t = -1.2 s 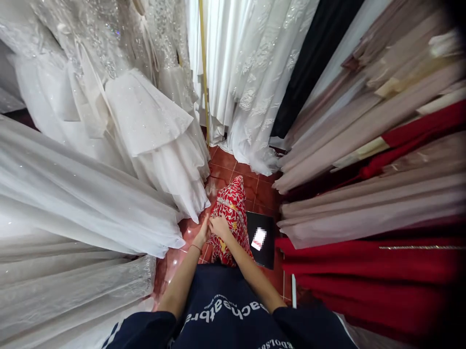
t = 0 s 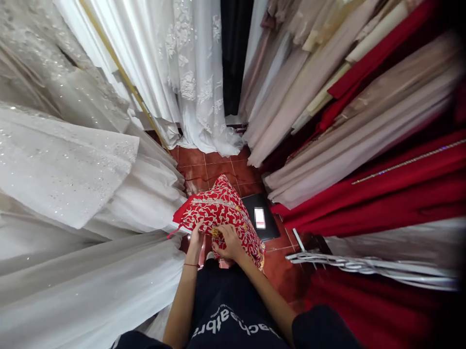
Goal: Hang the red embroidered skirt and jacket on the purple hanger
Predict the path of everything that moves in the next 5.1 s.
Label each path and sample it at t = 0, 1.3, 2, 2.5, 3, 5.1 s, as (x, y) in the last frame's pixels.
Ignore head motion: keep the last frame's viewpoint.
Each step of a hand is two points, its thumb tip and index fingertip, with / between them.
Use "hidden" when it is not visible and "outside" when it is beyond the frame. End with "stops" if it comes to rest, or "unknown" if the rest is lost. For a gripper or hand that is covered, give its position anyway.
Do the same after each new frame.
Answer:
red embroidered skirt: (211, 213) outside outside (406, 337) (399, 331) outside
left hand: (203, 215)/(206, 211) (360, 287)/(354, 288) (375, 280)/(360, 279) (350, 263)/(351, 244) (369, 270)/(372, 277) outside
right hand: (215, 240)/(214, 228) outside outside outside outside unknown

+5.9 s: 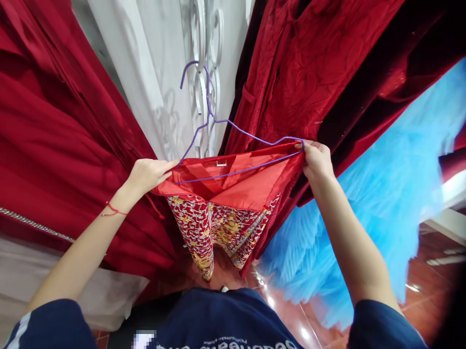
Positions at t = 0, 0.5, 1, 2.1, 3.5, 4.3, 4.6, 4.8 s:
red embroidered skirt: (226, 208) (223, 204) (226, 204) (211, 205) (212, 212) (212, 205) stops
purple wire hanger: (222, 138) (219, 136) (219, 138) (213, 139) (212, 135) stops
left hand: (170, 170)/(176, 162) (173, 172)/(176, 157) (178, 172)/(180, 158) (155, 170)/(145, 167) (193, 180)/(181, 171) (171, 180)/(171, 182) (169, 180)/(172, 182) (167, 180)/(170, 185)
right hand: (295, 140)/(297, 142) (293, 134)/(293, 127) (297, 139)/(293, 129) (259, 172)/(250, 159) (215, 157)/(215, 159) (184, 223)/(184, 221) (176, 203)/(178, 206) (183, 199)/(189, 207)

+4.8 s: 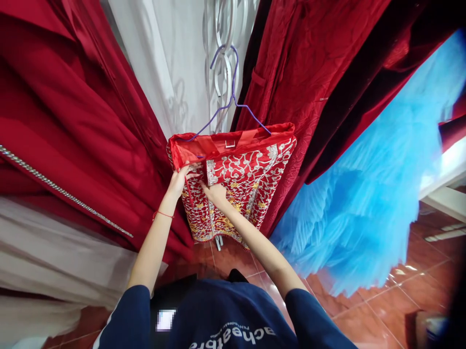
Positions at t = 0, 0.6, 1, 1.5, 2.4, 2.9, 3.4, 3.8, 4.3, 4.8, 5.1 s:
red embroidered skirt: (232, 184) (233, 183) (233, 184) (232, 184) (227, 190) (226, 192) (224, 192) (225, 191) (225, 193) (226, 191) (226, 189)
left hand: (191, 161)/(192, 166) (202, 193)/(198, 191) (201, 196)/(199, 189) (197, 192)/(199, 187) (206, 191)/(203, 188) (196, 179)/(198, 169) (193, 162)/(209, 160) (195, 158)/(210, 161) (205, 162)/(203, 163) (208, 171)/(206, 174) (208, 173)/(207, 179)

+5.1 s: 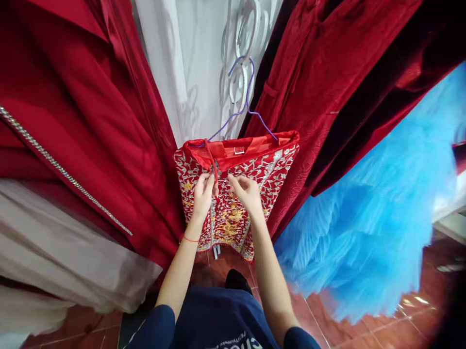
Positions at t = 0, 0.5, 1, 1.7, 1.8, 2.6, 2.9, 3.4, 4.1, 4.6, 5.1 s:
red embroidered skirt: (233, 192) (235, 189) (234, 185) (237, 177) (238, 174) (237, 167) (242, 170) (243, 169) (243, 166) (234, 173) (238, 172)
left hand: (217, 174)/(214, 181) (218, 187)/(216, 193) (214, 188)/(213, 194) (220, 171)/(219, 179) (218, 167)/(218, 174) (198, 148)/(198, 147) (198, 166)/(203, 170) (232, 173)/(227, 178) (206, 159)/(207, 161) (192, 159)/(191, 161) (189, 153)/(189, 156)
right hand: (228, 172)/(229, 183) (215, 178)/(212, 177) (216, 189)/(212, 186) (219, 179)/(217, 170) (222, 169)/(218, 163) (243, 143)/(241, 142) (240, 158)/(234, 163) (229, 165)/(221, 163) (220, 158)/(217, 157) (237, 151)/(237, 150) (242, 145)/(240, 145)

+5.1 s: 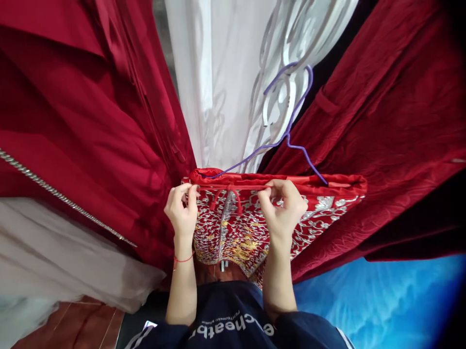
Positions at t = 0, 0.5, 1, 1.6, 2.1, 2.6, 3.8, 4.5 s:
red embroidered skirt: (255, 223) (259, 216) (254, 218) (250, 243) stops
left hand: (196, 186)/(196, 188) (186, 187)/(181, 183) (196, 174)/(196, 174) (150, 303)/(154, 282) unknown
right hand: (267, 187)/(265, 187) (299, 201)/(303, 193) (322, 181)/(323, 181) (230, 250)/(225, 238) outside unknown

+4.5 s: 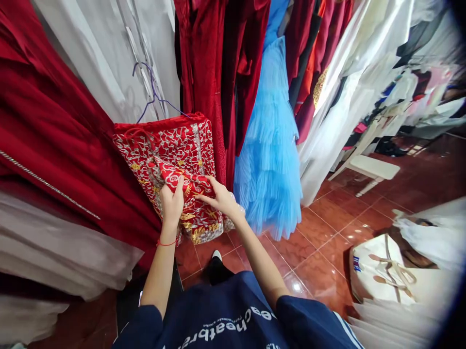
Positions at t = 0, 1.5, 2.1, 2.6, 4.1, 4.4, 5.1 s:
red embroidered jacket: (191, 202) (196, 190) (136, 180) (131, 161) (151, 121) stops
left hand: (183, 176)/(183, 180) (138, 195)/(140, 196) (107, 142)/(104, 141) (92, 114)/(74, 112) (154, 111)/(145, 113) (155, 115)/(142, 117) (149, 109)/(142, 117)

